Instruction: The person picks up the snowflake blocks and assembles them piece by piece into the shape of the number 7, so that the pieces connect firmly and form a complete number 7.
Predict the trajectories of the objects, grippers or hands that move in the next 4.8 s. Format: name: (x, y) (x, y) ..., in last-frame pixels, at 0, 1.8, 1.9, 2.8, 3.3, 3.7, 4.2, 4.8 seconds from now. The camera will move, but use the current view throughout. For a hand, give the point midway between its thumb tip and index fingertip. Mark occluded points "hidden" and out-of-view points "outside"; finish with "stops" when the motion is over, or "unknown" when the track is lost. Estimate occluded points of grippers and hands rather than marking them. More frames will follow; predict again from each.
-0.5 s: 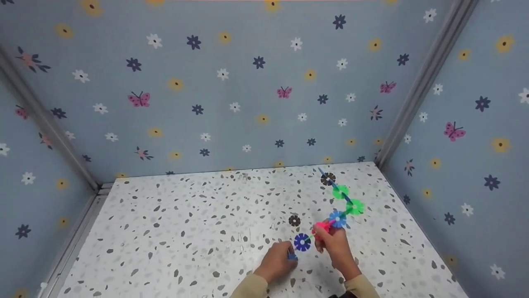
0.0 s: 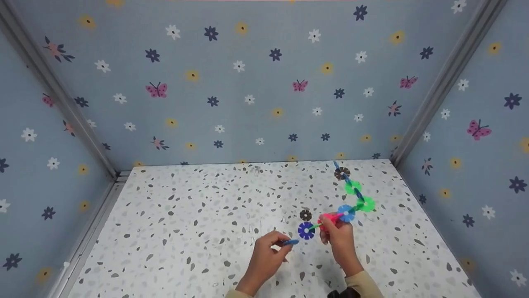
multicolored snowflake block chain: (346, 213) (355, 219) (361, 221) (363, 221) (361, 224) (360, 225) (357, 220) (344, 217)
light blue snowflake block: (291, 243) (304, 243) (309, 242) (314, 245) (311, 248) (311, 250) (306, 243) (295, 243)
brown snowflake block: (306, 215) (306, 215) (306, 215) (305, 217) (303, 225) (301, 239) (296, 250) (283, 249)
right hand: (317, 214) (324, 220) (330, 219) (332, 222) (330, 224) (329, 224) (325, 221) (315, 221)

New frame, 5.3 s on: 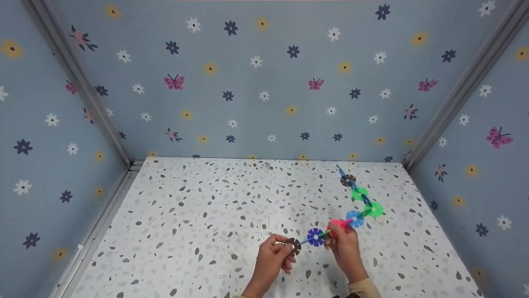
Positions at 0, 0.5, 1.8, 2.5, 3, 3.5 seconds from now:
multicolored snowflake block chain: (355, 219) (352, 220) (325, 211) (293, 223) stops
light blue snowflake block: (304, 242) (303, 245) (299, 255) (295, 264) (298, 271) (296, 270)
brown snowflake block: (293, 246) (293, 248) (293, 265) (297, 276) (299, 282) (297, 281)
left hand: (285, 239) (285, 241) (288, 260) (292, 274) (288, 278) (286, 279)
right hand: (324, 220) (322, 223) (304, 218) (289, 229) (290, 237) (288, 236)

